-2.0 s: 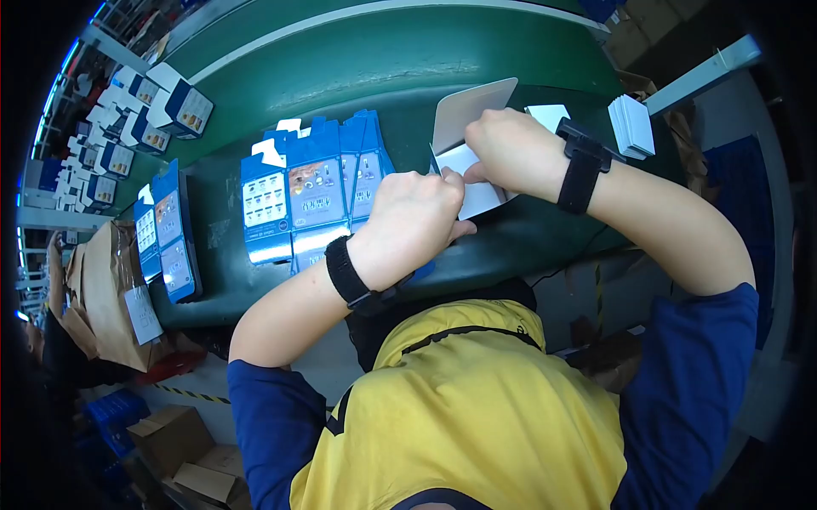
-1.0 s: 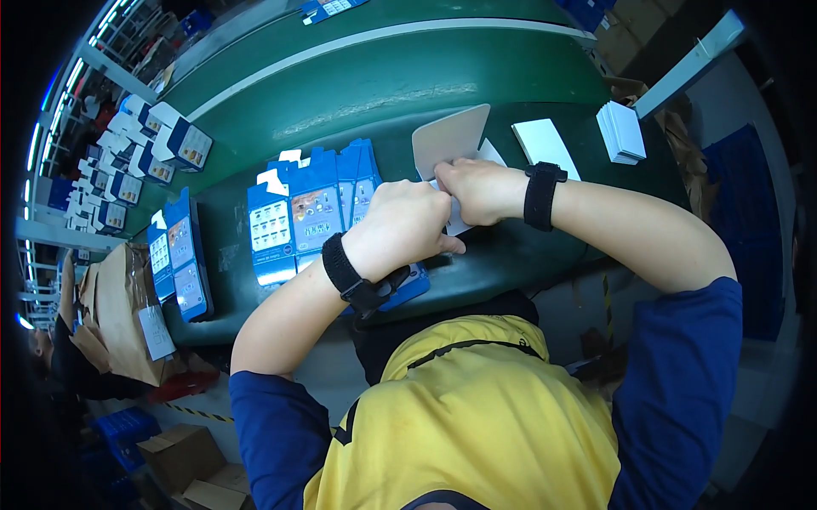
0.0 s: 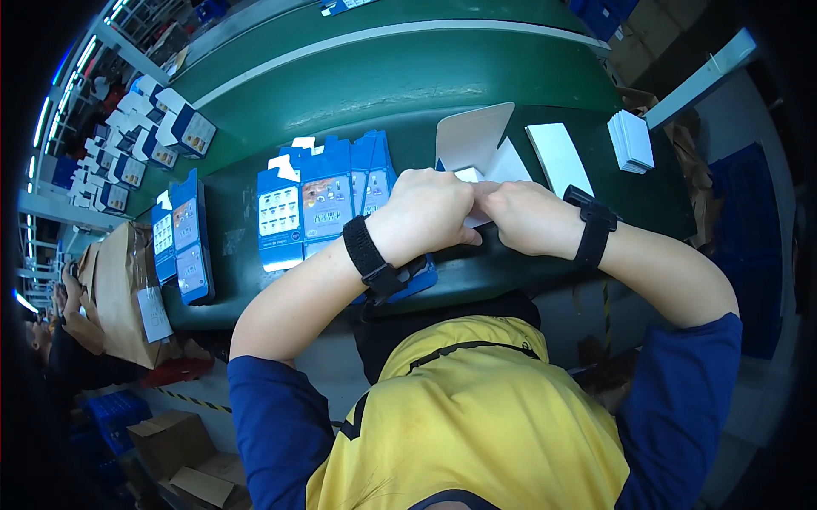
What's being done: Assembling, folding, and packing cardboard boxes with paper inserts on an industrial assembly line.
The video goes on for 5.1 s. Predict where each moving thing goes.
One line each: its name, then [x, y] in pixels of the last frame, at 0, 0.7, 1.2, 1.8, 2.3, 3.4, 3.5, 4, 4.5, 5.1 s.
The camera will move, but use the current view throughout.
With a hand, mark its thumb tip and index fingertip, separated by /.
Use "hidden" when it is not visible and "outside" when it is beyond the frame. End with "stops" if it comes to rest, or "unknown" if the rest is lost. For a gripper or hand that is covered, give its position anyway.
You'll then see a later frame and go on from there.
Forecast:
blue carton with white interior: [477, 172] [472, 183] [479, 178] [451, 170] [396, 46] [352, 46] stops
white cardboard insert: [470, 185] [472, 206] [471, 200] [458, 188] hidden hidden hidden hidden hidden hidden
blue carton with white interior: [303, 213] [303, 213] [303, 213] [303, 213] [303, 213] [372, 246] [421, 220] [470, 270] [498, 253] [484, 259]
left hand: [472, 241]/[450, 218] [468, 247]/[426, 158] [475, 244]/[439, 167] [463, 238]/[414, 155] [327, 239]/[272, 202] [342, 244]/[306, 186] [380, 262]/[362, 170] [460, 285]/[381, 184] [489, 290]/[498, 264] [478, 285]/[488, 263]
right hand: [483, 222]/[475, 216] [488, 203]/[475, 210] [497, 215]/[472, 222] [527, 187]/[522, 140] [417, 38]/[425, 41] [424, 307]/[398, 224] [435, 312]/[458, 147] [516, 362]/[516, 149] [565, 224]/[537, 135] [495, 268]/[488, 203]

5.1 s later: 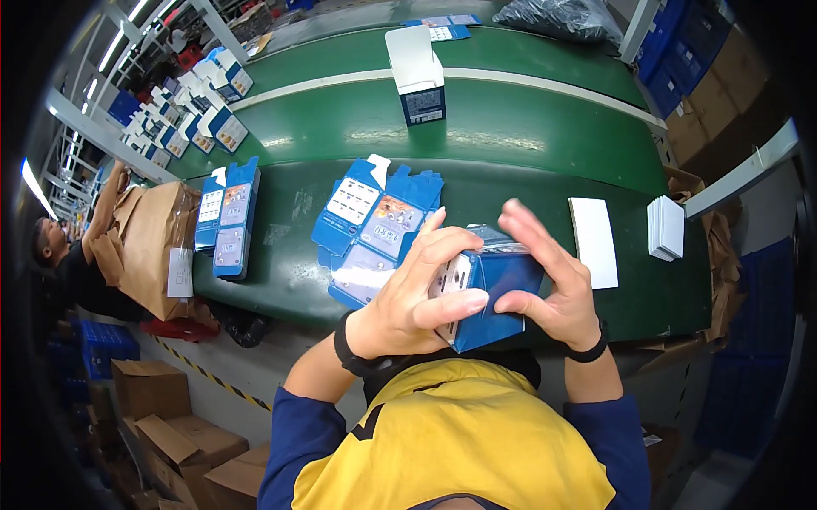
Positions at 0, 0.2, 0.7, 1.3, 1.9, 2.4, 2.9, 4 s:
blue carton with white interior: [486, 291] [485, 298] [513, 306] [540, 210] [478, 195] [497, 182] stops
white cardboard insert: [594, 242] [594, 242] [594, 242] [594, 242] [594, 242] [595, 235] [602, 241] [572, 248]
left hand: [477, 313]/[487, 292] [478, 319]/[504, 291] [507, 308]/[482, 248] [461, 287]/[507, 255] [473, 251]/[457, 240] [511, 287]/[516, 259] [516, 300]/[527, 271] [516, 287]/[547, 266]
right hand: [494, 301]/[501, 245] [486, 298]/[488, 241] [592, 276]/[552, 192] [535, 257]/[579, 179] [573, 285]/[600, 258] [587, 292]/[592, 264] [588, 293]/[590, 260] [540, 254]/[580, 219]

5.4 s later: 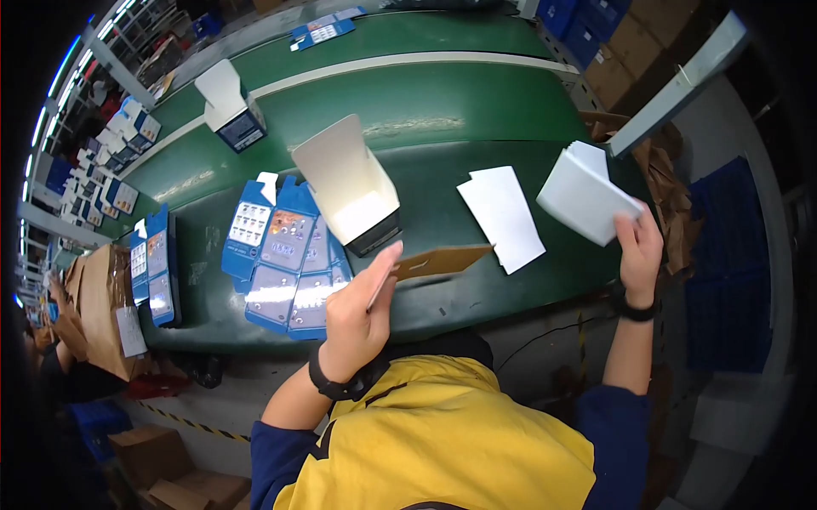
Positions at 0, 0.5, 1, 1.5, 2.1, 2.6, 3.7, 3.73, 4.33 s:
white cardboard insert: [428, 265] [417, 266] [421, 305] [414, 333] [384, 318] [362, 293] [368, 166] [370, 161] [378, 177]
white paper booklet: [587, 199] [436, 284] hidden hidden hidden hidden hidden hidden hidden
left hand: [384, 279]/[397, 248] [410, 311]/[389, 261] [395, 329]/[405, 325] [389, 325]/[383, 319] [360, 296]/[357, 299] [343, 286]/[337, 278] [383, 232]/[338, 164] [385, 231]/[338, 164] [377, 226]/[333, 164]
right hand: [619, 213]/[613, 202] [472, 272]/[469, 256] [468, 286]/[540, 234] [432, 312]/[418, 260] [407, 302]/[386, 272] [406, 277]/[378, 261] [409, 161]/[364, 143] [410, 159]/[366, 139] [422, 179]/[368, 168]

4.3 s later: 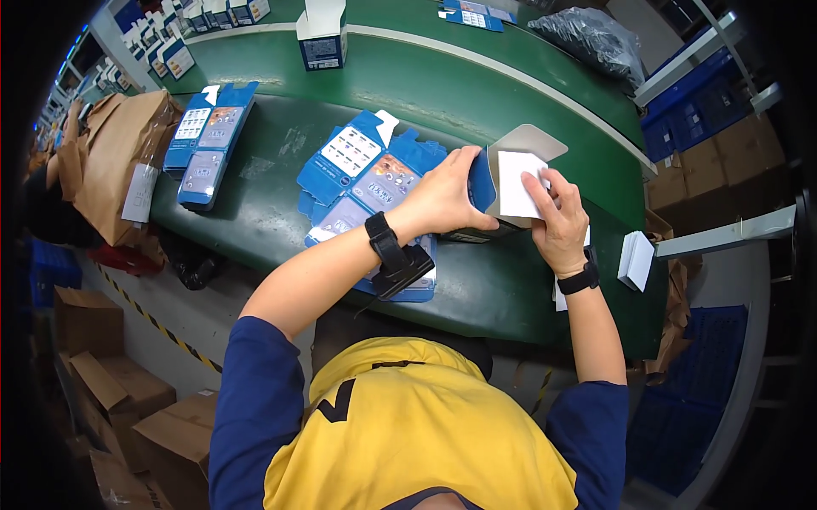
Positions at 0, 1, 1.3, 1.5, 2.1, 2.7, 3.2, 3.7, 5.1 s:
blue carton with white interior: [504, 191] [490, 200] [501, 206] [512, 211] [524, 209] [528, 220] [524, 94] [514, 60] [514, 60]
white cardboard insert: [520, 186] [477, 198] [484, 213] [488, 220] [470, 223] [483, 227] hidden hidden hidden
blue carton with white interior: [365, 177] [365, 177] [365, 177] [365, 177] [365, 177] [365, 177] [365, 177] [392, 169] [496, 271]
left hand: [492, 225]/[475, 150] [475, 243]/[462, 160] [475, 247]/[468, 164] [476, 251]/[474, 169] [473, 250]/[473, 171] [470, 259]/[472, 177] [367, 192]/[350, 122] [345, 170]/[328, 124] [433, 264]/[451, 202]
right hand: [545, 206]/[521, 175] [493, 224]/[478, 210] [504, 225]/[479, 201] [506, 224]/[480, 196] [474, 226]/[472, 219] [519, 219]/[532, 187] [546, 107]/[546, 92] [465, 189]/[477, 167] [500, 371]/[527, 221]

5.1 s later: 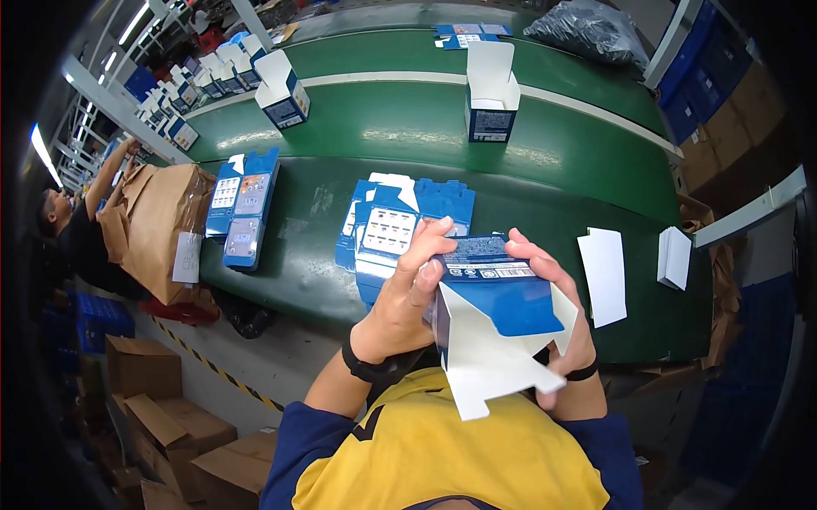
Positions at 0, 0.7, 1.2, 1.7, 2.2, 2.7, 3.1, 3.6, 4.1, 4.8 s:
blue carton with white interior: [498, 312] [508, 311] [511, 320] [521, 340] [529, 314] [527, 113] [506, 118] stops
blue carton with white interior: [408, 229] [408, 229] [408, 229] [408, 229] [408, 229] [408, 229] [401, 248] [366, 311] [531, 283] [560, 318]
left hand: [459, 304]/[452, 254] [482, 332]/[495, 316] [478, 318]/[504, 306] [489, 320]/[516, 290] [495, 341]/[518, 328] [404, 258]/[372, 209] [395, 262]/[355, 221] [373, 243]/[365, 195] [491, 360]/[496, 261] [490, 335]/[513, 321]
right hand: [522, 400]/[530, 256] [516, 322]/[524, 275] [498, 316]/[507, 256] [542, 294]/[527, 239] [607, 275]/[560, 211] [526, 138]/[568, 93] [462, 231]/[479, 203] [444, 328]/[436, 294] [490, 341]/[584, 217] [546, 346]/[566, 256]

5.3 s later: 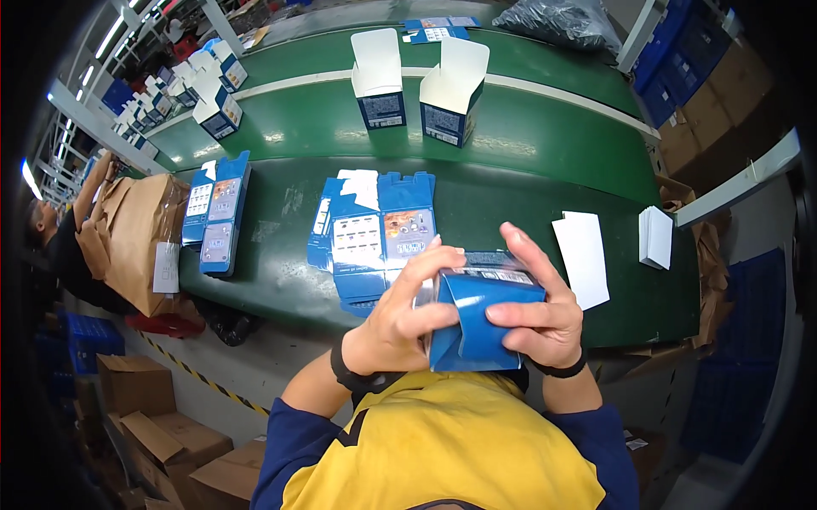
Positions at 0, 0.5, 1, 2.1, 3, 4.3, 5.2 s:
blue carton with white interior: [483, 312] [489, 318] [486, 336] [498, 265] [456, 95] stops
blue carton with white interior: [384, 238] [384, 238] [384, 238] [384, 238] [390, 251] [495, 276] [491, 283]
left hand: [459, 336]/[464, 318] [472, 332]/[500, 303] [473, 354]/[492, 280] [468, 306]/[485, 320] [370, 268]/[336, 209] [458, 300]/[447, 243] [472, 307]/[484, 281]
right hand: [495, 354]/[494, 313] [487, 315]/[487, 261] [487, 323]/[477, 258] [541, 239]/[503, 208] [416, 277]/[444, 221] [498, 350]/[570, 193] [504, 331]/[497, 289]

